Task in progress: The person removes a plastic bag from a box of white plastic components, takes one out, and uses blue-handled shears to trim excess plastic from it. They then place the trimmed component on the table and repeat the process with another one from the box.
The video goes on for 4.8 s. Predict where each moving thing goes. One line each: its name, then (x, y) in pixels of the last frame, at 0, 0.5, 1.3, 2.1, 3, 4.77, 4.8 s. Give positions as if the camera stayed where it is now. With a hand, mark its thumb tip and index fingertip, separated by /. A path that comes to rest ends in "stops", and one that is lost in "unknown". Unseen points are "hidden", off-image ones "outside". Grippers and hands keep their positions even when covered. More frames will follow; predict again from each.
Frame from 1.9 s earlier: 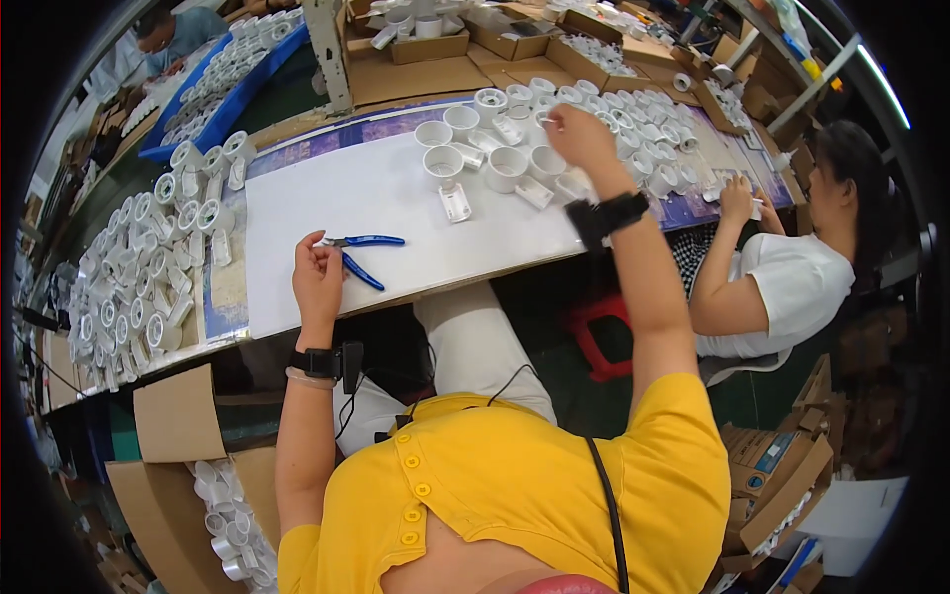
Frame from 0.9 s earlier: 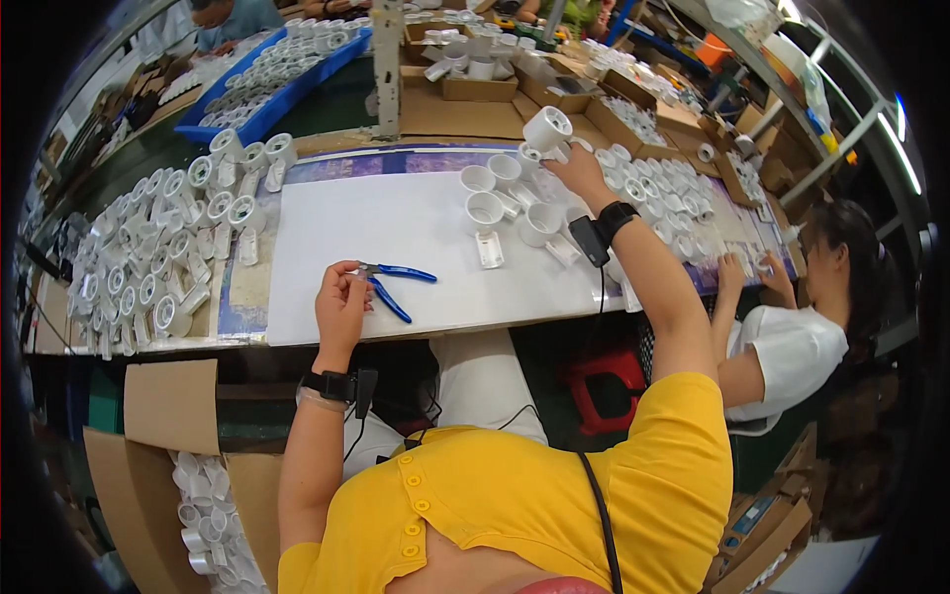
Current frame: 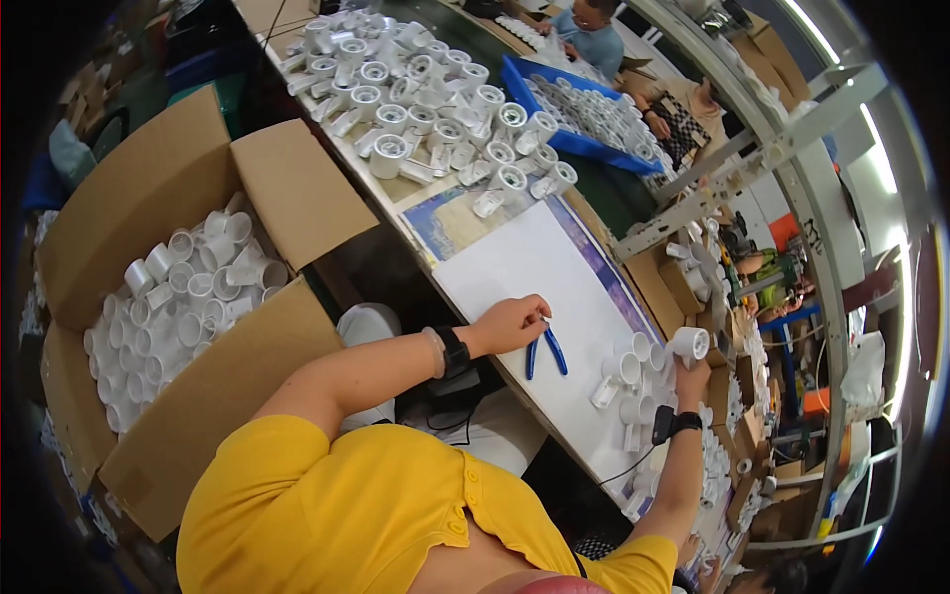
white plastic fan housing with motor insert: (689, 345) (568, 134) (467, 37) (366, 30) hidden hidden hidden
blue-handled shears: (543, 345) (543, 345) (543, 345) (543, 345) (543, 345) (586, 341) (594, 342)
left hand: (543, 327)/(543, 317) (496, 268)/(500, 260) (484, 272)/(488, 265) (482, 266)/(490, 260) (487, 264)/(481, 267) (493, 275)/(520, 219) (502, 282)/(529, 228)
right hand: (673, 355)/(690, 343) (558, 157)/(564, 142) (459, 55)/(481, 49) (367, 36)/(380, 36) (448, 203)/(444, 192) (570, 355)/(594, 341) (581, 357)/(594, 341)

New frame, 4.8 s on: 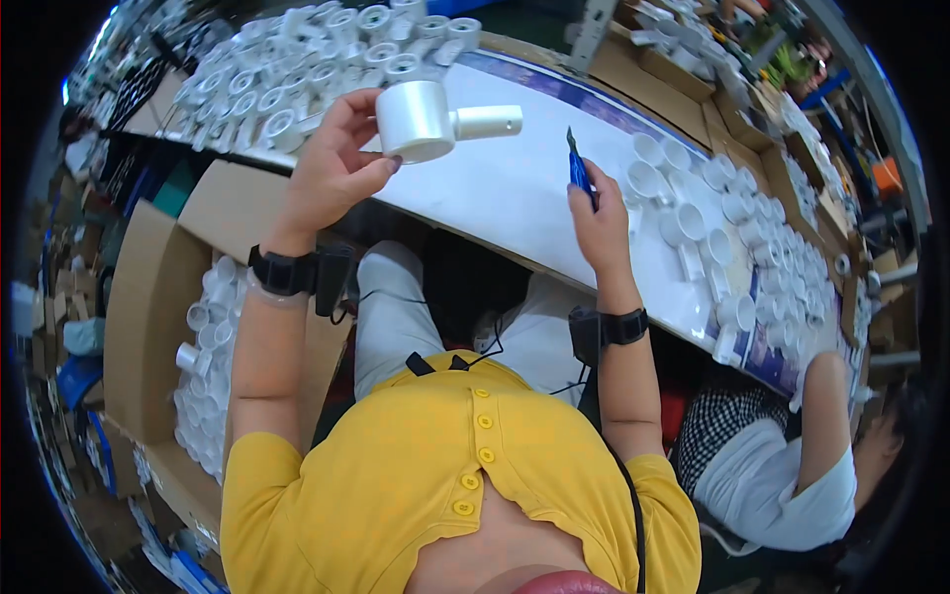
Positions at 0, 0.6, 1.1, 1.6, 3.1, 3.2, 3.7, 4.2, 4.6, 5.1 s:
blue-handled shears: (579, 169) (621, 196) (588, 196) (568, 223) (571, 200) (578, 198) (588, 199) (589, 194) (581, 193) (576, 188)
white plastic fan housing with grille: (419, 120) (537, 159) (512, 159) (513, 160) (532, 150) (525, 150) (523, 186) (479, 134) (464, 138) (475, 148)
left hand: (391, 163)/(388, 96) (503, 185)/(525, 121) (492, 157)/(506, 124) (500, 124)/(501, 160) (538, 175)/(541, 161) (537, 181)/(531, 152) (533, 180)/(514, 148) (493, 175)/(511, 129) (447, 158)/(509, 135) (472, 182)/(489, 135)
right hand: (573, 194)/(583, 169) (649, 192)/(596, 175) (592, 186)/(563, 184) (572, 199)/(539, 194) (539, 214)/(558, 189) (550, 210)/(563, 188) (588, 205)/(571, 192) (600, 206)/(576, 187) (594, 202)/(566, 188) (568, 203)/(579, 171)

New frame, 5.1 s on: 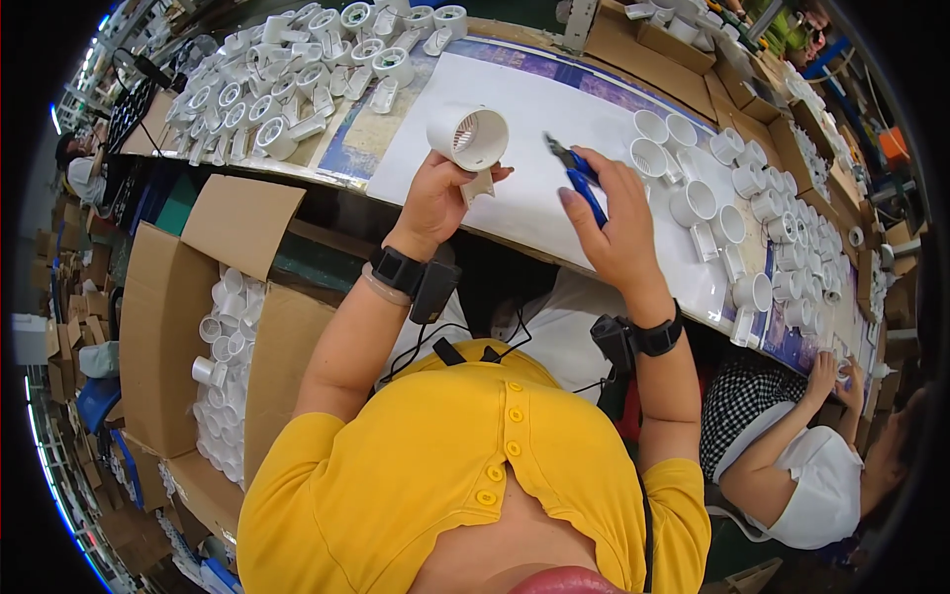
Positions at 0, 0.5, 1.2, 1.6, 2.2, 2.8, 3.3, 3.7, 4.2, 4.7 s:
blue-handled shears: (576, 174) (508, 150) (480, 143) (473, 141) (467, 141) (463, 143) (462, 139) (460, 140) (457, 143) (496, 153)
white plastic fan housing with grille: (468, 140) (471, 140) (458, 137) (454, 136) (445, 132) (444, 134) (440, 132) (439, 133) (438, 131) (429, 128)
left hand: (468, 176)/(481, 125) (471, 177)/(477, 117) (462, 173)/(468, 124) (463, 169)/(469, 129) (457, 168)/(461, 126) (454, 167)/(455, 130) (451, 163)/(453, 128) (451, 165)/(451, 131) (445, 164)/(446, 124) (432, 160)/(439, 117)
right hand: (569, 190)/(578, 155) (527, 173)/(546, 139) (505, 162)/(519, 149) (506, 155)/(513, 145) (504, 150)/(510, 141) (503, 147)/(501, 141) (498, 145)/(499, 138) unknown

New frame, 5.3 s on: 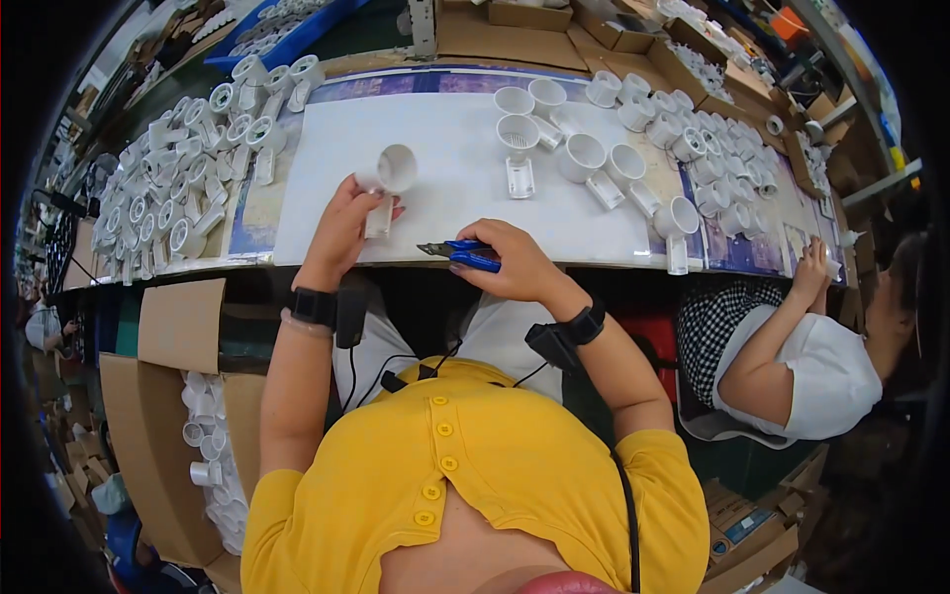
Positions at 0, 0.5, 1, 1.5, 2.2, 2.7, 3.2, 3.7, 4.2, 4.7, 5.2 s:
blue-handled shears: (463, 252) (482, 255) (482, 261) (484, 258) (527, 235) (520, 238) (509, 242) (436, 192) (468, 149) (412, 168) (402, 194)
white plastic fan housing with grille: (390, 172) (468, 113) (480, 111) (525, 98) stops
white plastic fan housing with grille: hidden hidden hidden hidden hidden hidden hidden (251, 235) (408, 182) (365, 218) (342, 202)
white plastic fan housing with grille: (514, 104) (514, 104) (523, 99) (563, 92) hidden hidden hidden hidden (558, 93) stops
white plastic fan housing with grille: (546, 97) (546, 97) (559, 94) (595, 89) hidden hidden hidden hidden (589, 91) stops
white plastic fan housing with grille: (518, 137) (518, 137) (529, 131) (570, 125) hidden hidden hidden hidden (567, 125) stops
left hand: (373, 196)/(376, 169) (461, 132)/(446, 122) (494, 158)/(447, 107) (538, 144)/(491, 85) (254, 255)/(218, 207) (233, 389)/(228, 392) (209, 403)/(208, 404) (221, 302)/(217, 285) (367, 239)/(364, 213) (326, 174)/(387, 177) (293, 174)/(352, 160)
right hand: (461, 273)/(463, 246) (474, 271)/(476, 244) (476, 275)/(478, 250) (477, 273)/(477, 247) (509, 249)/(497, 223) (506, 248)/(500, 224) (500, 255)/(494, 233) (419, 213)/(411, 210) (438, 174)/(439, 164) (387, 207)/(387, 174) (425, 207)/(419, 167)

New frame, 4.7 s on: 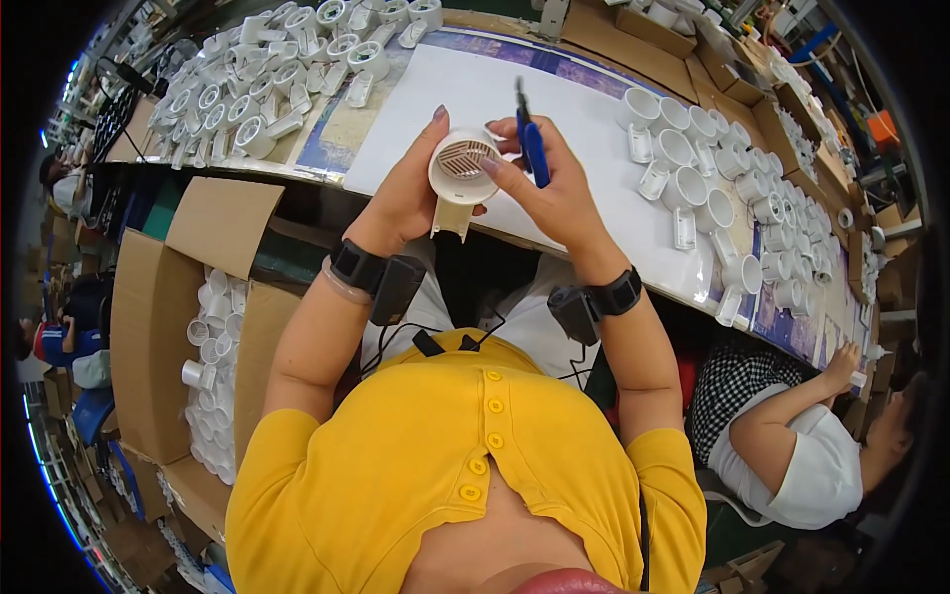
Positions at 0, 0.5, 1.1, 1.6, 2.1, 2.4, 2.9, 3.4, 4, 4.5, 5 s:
blue-handled shears: (528, 137) (510, 159) (473, 150) (450, 140) (441, 140) (441, 142) (429, 145) (425, 139) (439, 133) (500, 179) (495, 148)
white plastic fan housing with grille: (463, 169) (441, 146) (438, 140) (424, 136) (419, 134) (416, 133) (409, 130) (405, 131) (409, 130) (394, 133) (438, 146)
left hand: (438, 112)/(496, 138) (399, 102)/(462, 109) (392, 103)/(449, 105) (381, 107)/(435, 100) unknown
right hand: (493, 166)/(500, 134) (528, 179)/(536, 139) (511, 163)/(513, 144) (495, 154)/(494, 149) (492, 154)/(490, 148) (491, 157)/(490, 149) (471, 152)/(464, 147) (470, 152)/(465, 145) (465, 154)/(465, 145) (528, 193)/(519, 166) (472, 181)/(495, 126)

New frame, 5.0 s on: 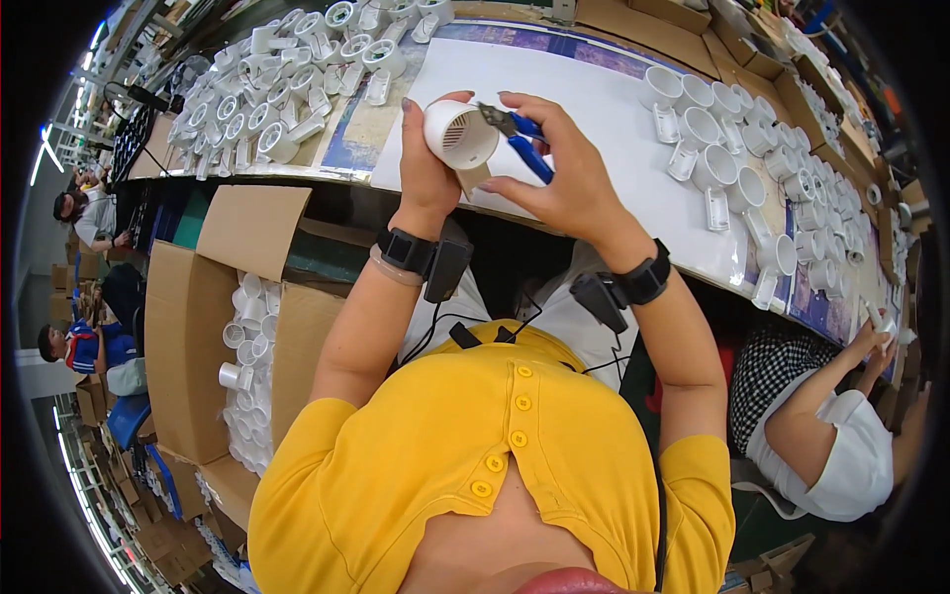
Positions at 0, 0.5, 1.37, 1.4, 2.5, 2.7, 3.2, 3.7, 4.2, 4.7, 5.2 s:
blue-handled shears: (518, 135) (626, 113) (652, 118) (652, 115) (652, 133) (665, 140) (652, 158) (644, 172) (610, 175) stops
white plastic fan housing with grille: (460, 137) (573, 111) (569, 114) (568, 114) (578, 127) (596, 132) (600, 152) (579, 125) (571, 108) stops
left hand: (403, 103)/(468, 95) (482, 118)/(521, 134) (544, 172)/(566, 172) (542, 171)/(566, 173) (516, 157)/(517, 118) (526, 157)/(516, 113) (537, 174)/(528, 143) (528, 143)/(548, 174) (539, 120)/(559, 155) (537, 118)/(549, 145) (539, 131)/(550, 148)
right hand: (498, 169)/(516, 113) (608, 119)/(579, 102) (620, 130)/(621, 108) (617, 130)/(620, 109) (603, 161)/(621, 120) (618, 165)/(632, 128) (633, 161)/(633, 150) (624, 182)/(646, 171) (598, 198)/(618, 178) stops

